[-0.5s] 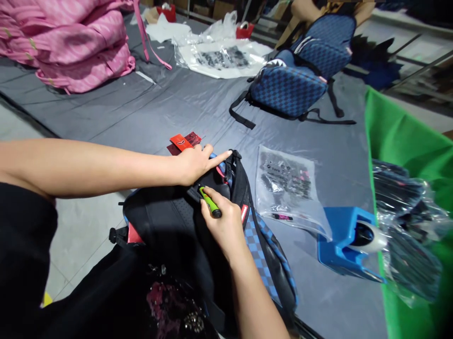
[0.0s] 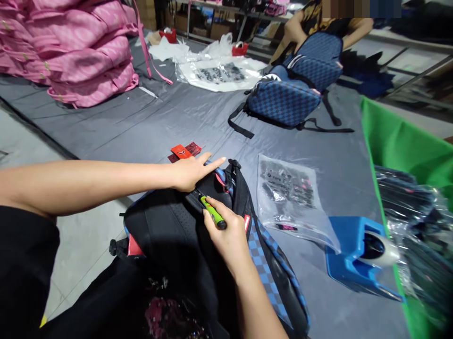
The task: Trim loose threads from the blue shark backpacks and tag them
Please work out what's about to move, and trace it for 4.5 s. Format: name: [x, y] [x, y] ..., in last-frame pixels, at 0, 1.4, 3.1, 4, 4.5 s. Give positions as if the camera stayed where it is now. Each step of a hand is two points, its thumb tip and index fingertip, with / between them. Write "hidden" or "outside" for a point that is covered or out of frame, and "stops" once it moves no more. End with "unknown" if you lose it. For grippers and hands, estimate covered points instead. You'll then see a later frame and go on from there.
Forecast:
blue checkered backpack with red hang tags: [212, 250] [205, 236] [192, 230] [193, 229] [204, 240]
green and black thread trimming tool: [213, 213] [210, 204] hidden hidden [289, 262]
small black and pink tag: [287, 227] hidden hidden [291, 229] [238, 198]
left hand: [190, 182]/[224, 159] [190, 181]/[221, 160] [189, 179]/[215, 157] [193, 179]/[216, 155] [236, 203]/[230, 193]

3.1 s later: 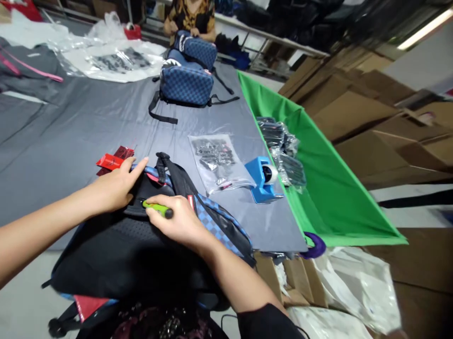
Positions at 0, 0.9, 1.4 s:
blue checkered backpack with red hang tags: [152, 240] [153, 239] [157, 251]
small black and pink tag: hidden [227, 188] [170, 195]
left hand: [129, 191]/[146, 157] [133, 189]/[146, 156] [174, 198]/[166, 191]

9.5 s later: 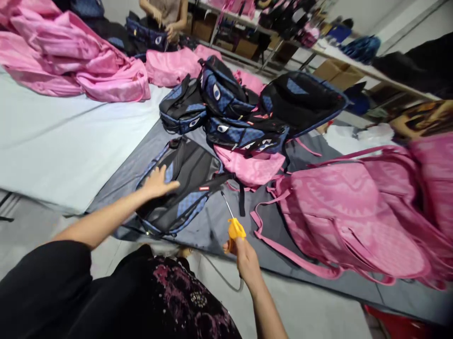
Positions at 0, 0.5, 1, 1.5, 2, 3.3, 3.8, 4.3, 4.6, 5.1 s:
yellow air blow gun: [236, 231] [218, 176] [179, 176] [183, 197] [214, 209] [194, 267] [197, 248] [201, 250] [207, 244] [204, 298]
blue shark backpack: [180, 186] [168, 197] [164, 194] [165, 198] [165, 192] [182, 192] [189, 190] [194, 190] stops
left hand: [173, 181]/[163, 167] [145, 212]/[145, 200] [128, 205]/[140, 211] [156, 215]/[152, 201] [169, 231]/[169, 216] [147, 208]/[153, 215] [159, 205]/[173, 213] [151, 196]/[171, 199] [148, 194]/[172, 200] [159, 192]/[180, 200]
right hand: [238, 237]/[228, 243] [214, 173]/[215, 186] [172, 191]/[182, 201] [179, 193]/[190, 197] [215, 206]/[224, 217] [186, 272]/[193, 273] [192, 255]/[200, 256] [196, 252]/[203, 252] [202, 251]/[208, 252] [200, 294]/[201, 294]

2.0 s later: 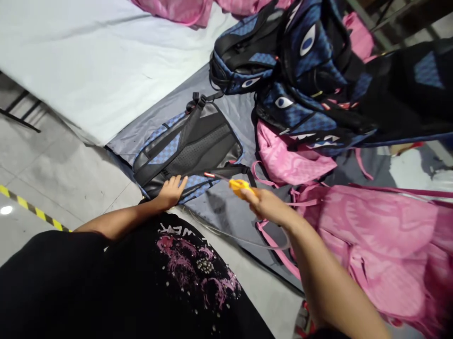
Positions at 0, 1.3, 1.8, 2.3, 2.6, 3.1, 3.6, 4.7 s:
yellow air blow gun: [241, 187] [193, 227] [201, 213] [205, 216] [212, 214] [196, 252] [182, 227] [204, 253]
blue shark backpack: [189, 153] [209, 159] [216, 159] [222, 160] [226, 158] [223, 157] [219, 158] [213, 159]
left hand: [182, 191]/[186, 177] [167, 162]/[172, 171] [180, 164]/[191, 176] [176, 151]/[194, 162] [174, 148]/[196, 162] [185, 149]/[204, 166] [191, 203]/[212, 195] [179, 188]/[197, 176]
right hand: [245, 185]/[247, 199] [186, 228]/[191, 231] [196, 218]/[202, 221] [200, 217]/[205, 219] [206, 218]/[210, 220] [194, 249]/[194, 249] [179, 230]/[177, 232] [210, 257]/[195, 259]

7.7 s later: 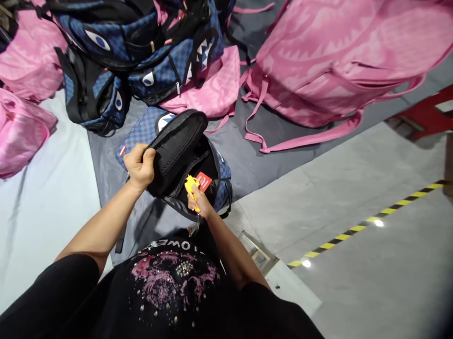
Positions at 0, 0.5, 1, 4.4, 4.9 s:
yellow air blow gun: [192, 187] [214, 183] [196, 165] [163, 169] [171, 172]
blue shark backpack: [176, 160] [160, 158] [176, 162] [38, 241] [38, 241]
blue shark backpack: [113, 30] hidden hidden [142, 208] [152, 208]
left hand: [152, 150]/[152, 156] [191, 172]/[184, 169] [199, 210]/[199, 209] [127, 219]/[147, 224] [160, 218]/[151, 206]
right hand: [195, 182]/[190, 195] [191, 180]/[200, 182] [182, 155]/[193, 155] [166, 186]/[179, 188] [172, 182]/[185, 179]

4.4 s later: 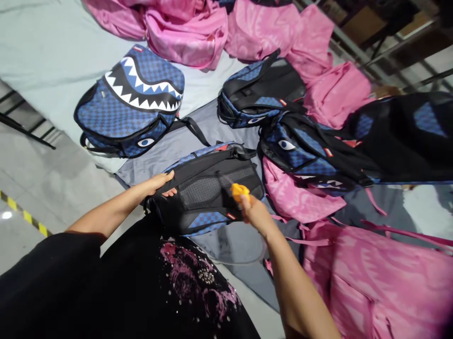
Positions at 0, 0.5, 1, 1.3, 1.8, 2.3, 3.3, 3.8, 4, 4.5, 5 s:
yellow air blow gun: [241, 192] [244, 202] [268, 240] [261, 269] [245, 275] [208, 252] [218, 262] [188, 287] [186, 271] [195, 275] [192, 272]
blue shark backpack: [205, 190] [206, 191] [204, 192] [210, 192] [221, 196] [223, 190] [231, 189] [234, 192] [231, 196] [246, 201] [230, 200]
left hand: [176, 172]/[175, 188] [184, 197]/[189, 184] [200, 222]/[201, 210] [202, 208]/[205, 216] [210, 226]/[209, 213] [186, 190]/[188, 199] [189, 183]/[202, 198] [198, 192]/[206, 205] [194, 224]/[200, 208] [234, 233]/[236, 224] [182, 262]/[190, 249]
right hand: [228, 201]/[226, 210] [239, 209]/[239, 214] [280, 239]/[280, 251] [276, 269]/[276, 282] [249, 281]/[248, 280] [203, 258]/[209, 263] [212, 271]/[213, 274] [184, 290]/[184, 292] [182, 275]/[182, 278] [187, 279]/[190, 271] [188, 283]/[185, 279]

